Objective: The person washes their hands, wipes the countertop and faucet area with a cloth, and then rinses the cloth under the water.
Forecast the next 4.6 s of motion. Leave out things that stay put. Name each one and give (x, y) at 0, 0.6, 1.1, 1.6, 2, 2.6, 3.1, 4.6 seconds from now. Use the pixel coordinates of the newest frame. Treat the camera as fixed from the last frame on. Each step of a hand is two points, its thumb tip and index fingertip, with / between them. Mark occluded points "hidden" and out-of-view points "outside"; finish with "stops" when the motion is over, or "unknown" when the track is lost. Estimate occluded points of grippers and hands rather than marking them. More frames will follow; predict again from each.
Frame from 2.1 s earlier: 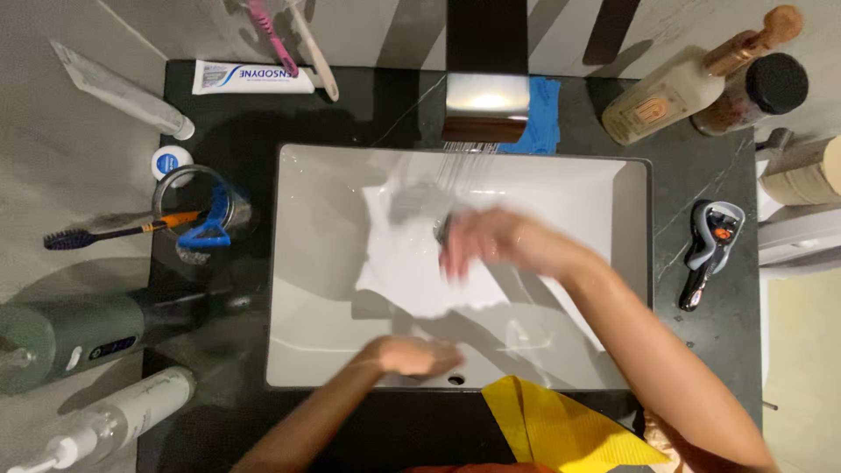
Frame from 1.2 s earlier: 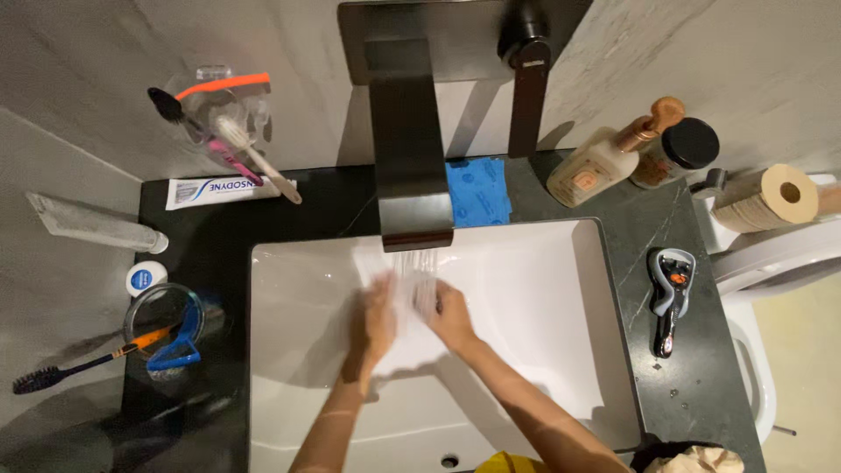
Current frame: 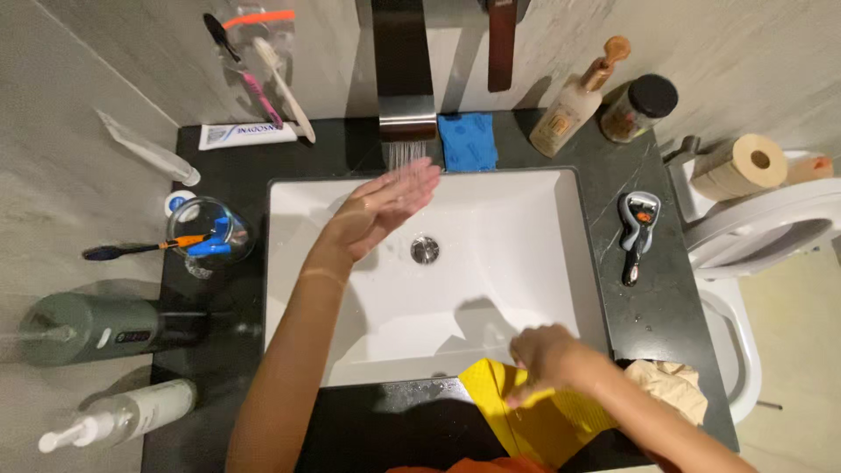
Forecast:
yellow cleaning cloth: (532, 414) (409, 236) (386, 235) (392, 198) (402, 212) (405, 205) (466, 291) (519, 388)
left hand: (401, 183)/(422, 172) (379, 222)/(396, 222) (359, 210)/(374, 199) (364, 180)/(406, 181) (394, 185)/(408, 186) (391, 161)/(400, 176) (445, 230)/(445, 214) (494, 352)/(470, 332)
right hand: (511, 389)/(521, 364) (419, 190)/(415, 193) (419, 205)/(404, 193) (402, 214)/(390, 200) (423, 187)/(416, 187) (464, 122)/(458, 119) (476, 233)/(442, 212) (527, 345)/(499, 324)

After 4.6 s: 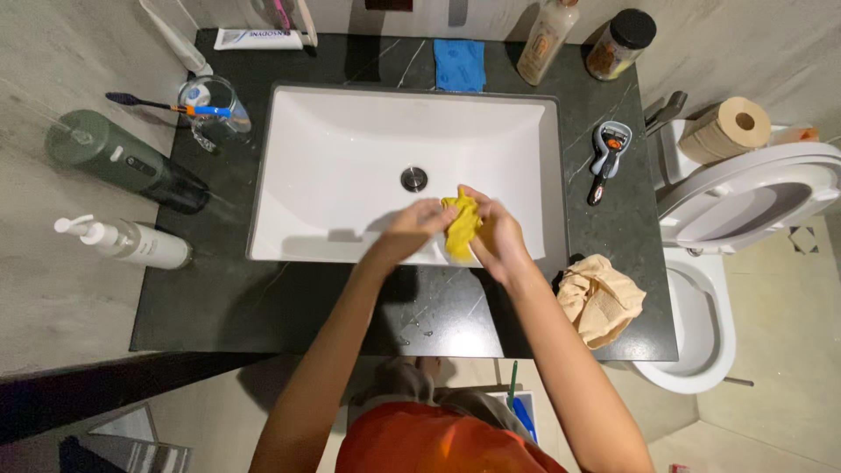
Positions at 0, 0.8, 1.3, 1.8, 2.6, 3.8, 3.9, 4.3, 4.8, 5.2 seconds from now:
yellow cleaning cloth: (460, 225) (465, 271) (364, 310) (265, 292) (507, 315) (615, 153) (608, 123) (582, 217) (647, 293) (527, 227)
crumpled beige paper towel: (599, 300) (599, 300) (599, 300) (599, 300) (577, 274) (520, 167) (504, 165) (560, 182) (578, 191) (445, 85)
razor in gray holder: (606, 158) (606, 158) (606, 158) (606, 158) (606, 158) (555, 116) (544, 109) (596, 129) (618, 143) (605, 145)
left hand: (448, 212)/(433, 207) (406, 299)/(404, 254) (262, 309)/(263, 295) (250, 255)/(256, 243) (572, 281)/(598, 256) (566, 129)/(533, 132) (558, 121)/(523, 127) (604, 140)/(581, 143) (621, 158)/(590, 129) (465, 51)/(444, 36)
right hand: (476, 203)/(456, 190) (512, 299)/(492, 265) (367, 328)/(357, 293) (254, 320)/(268, 286) (470, 335)/(477, 305) (571, 142)/(615, 116) (562, 118)/(603, 92) (553, 235)/(554, 218) (605, 282)/(646, 257) (526, 230)/(517, 212)

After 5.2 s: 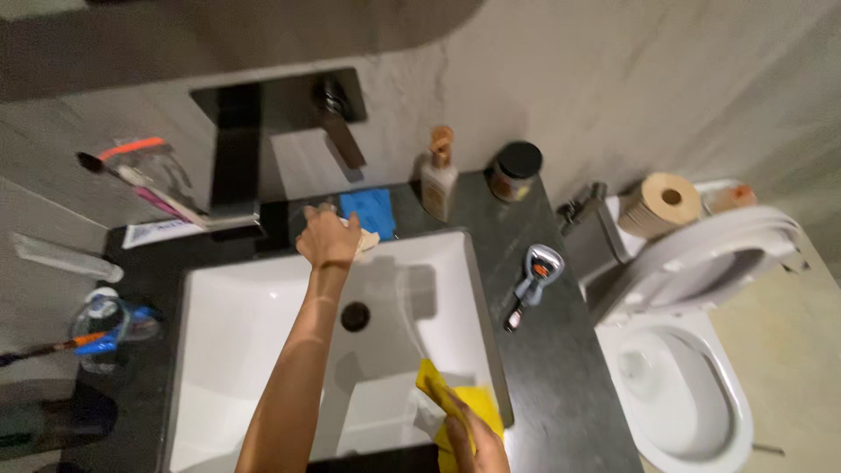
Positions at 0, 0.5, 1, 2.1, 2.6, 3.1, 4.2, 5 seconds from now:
yellow cleaning cloth: (457, 411) (462, 242) (452, 264) (394, 213) (231, 232) (244, 243) (201, 245) (179, 401)
crumpled beige paper towel: (361, 239) (427, 223) (427, 234) (341, 286) (226, 390) (376, 254) (243, 304) outside
bottle with copper pump: (439, 185) (415, 191) (417, 198) (426, 166) stops
blue sponge cloth: (369, 212) (369, 212) (369, 212) (329, 238) (214, 336) (369, 213) (374, 203) (374, 203)
left hand: (362, 221)/(341, 208) (436, 192)/(408, 185) (435, 202)/(410, 188) (323, 255)/(317, 259) (215, 354)/(209, 345) (367, 227)/(359, 228) (210, 286)/(197, 283) outside
right hand: (455, 418)/(446, 389) (472, 227)/(473, 213) (416, 254)/(418, 244) (368, 210)/(393, 179) (201, 283)/(209, 208) (249, 274)/(248, 238) (195, 277)/(168, 250) (165, 395)/(177, 382)

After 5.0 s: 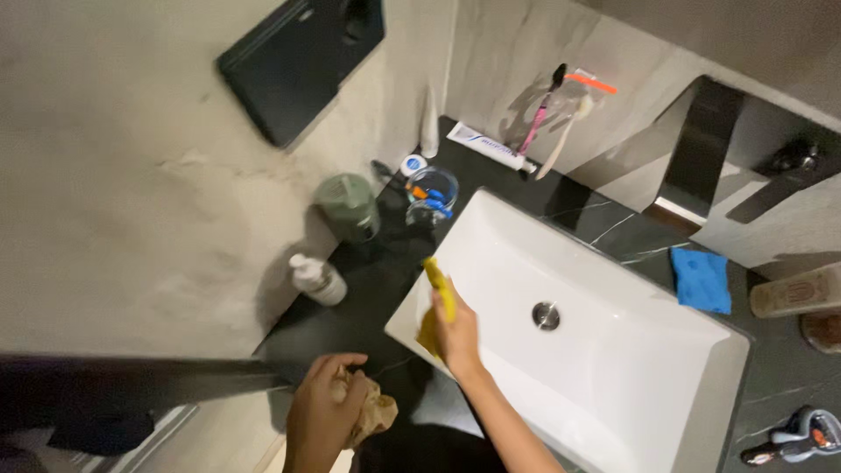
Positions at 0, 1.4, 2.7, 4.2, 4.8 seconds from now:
yellow cleaning cloth: (438, 305) outside outside (407, 255) (411, 301)
crumpled beige paper towel: (368, 409) (337, 341) (308, 365) (389, 370) (370, 342)
white pump bottle: (319, 281) (319, 289) (294, 313) (282, 303) (282, 303)
green water flosser: (350, 209) (350, 209) (350, 209) (334, 319) (323, 283)
left hand: (362, 374)/(361, 358) (336, 304)/(305, 289) (318, 334)/(278, 325) (388, 324)/(345, 306) (372, 307)/(321, 281)
right hand: (438, 294)/(440, 287) outside/(505, 461) outside (391, 269)/(398, 237) (365, 329)/(355, 312)

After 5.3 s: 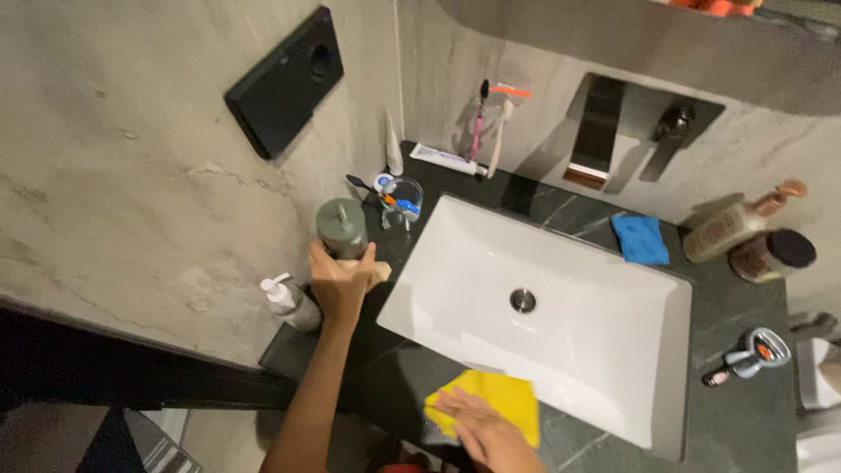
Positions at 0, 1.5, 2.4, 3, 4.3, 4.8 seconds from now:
yellow cleaning cloth: (489, 405) outside outside (661, 269) (670, 127) (635, 209)
crumpled beige paper towel: (373, 272) (403, 380) (479, 407) (473, 357) (368, 350) (390, 327)
left hand: (372, 247)/(329, 242) (376, 341)/(392, 347) (455, 365)/(463, 380) (442, 323)/(452, 333) (359, 328)/(353, 334) (398, 300)/(392, 290)
right hand: (458, 430)/(443, 403) outside outside (686, 278)/(668, 253) (662, 182)/(656, 142) (666, 189)/(669, 173)

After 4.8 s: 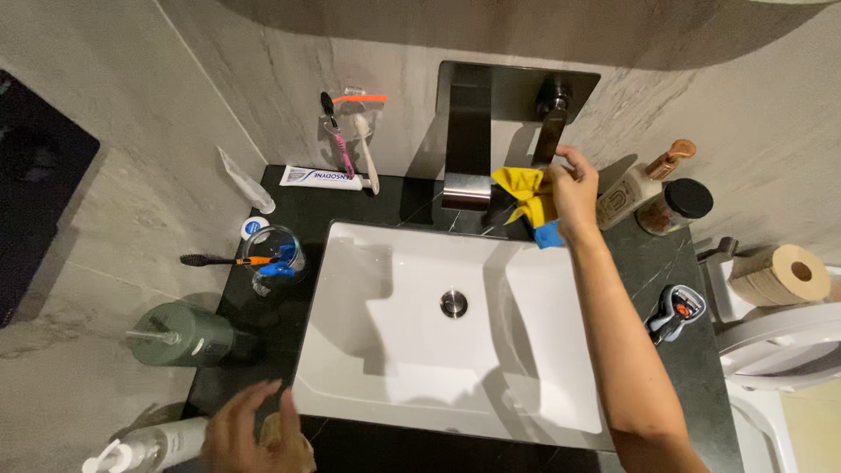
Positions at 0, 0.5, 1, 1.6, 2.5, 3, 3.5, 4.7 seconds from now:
yellow cleaning cloth: (526, 194) (446, 307) (438, 299) (433, 284) (437, 276) (445, 262) (456, 310) hidden
left hand: (283, 397)/(271, 387) (419, 280)/(432, 273) (426, 271)/(432, 278) (434, 264)/(428, 259) (431, 250)/(443, 249) (438, 231)/(449, 234) (439, 272)/(453, 272) (445, 254)/(444, 247)
right hand: (551, 167)/(549, 148) (463, 267)/(458, 279) (439, 275)/(431, 276) (438, 270)/(421, 266) (489, 238)/(484, 241) (511, 169)/(506, 175) (458, 274)/(445, 264) (494, 214)/(494, 253)

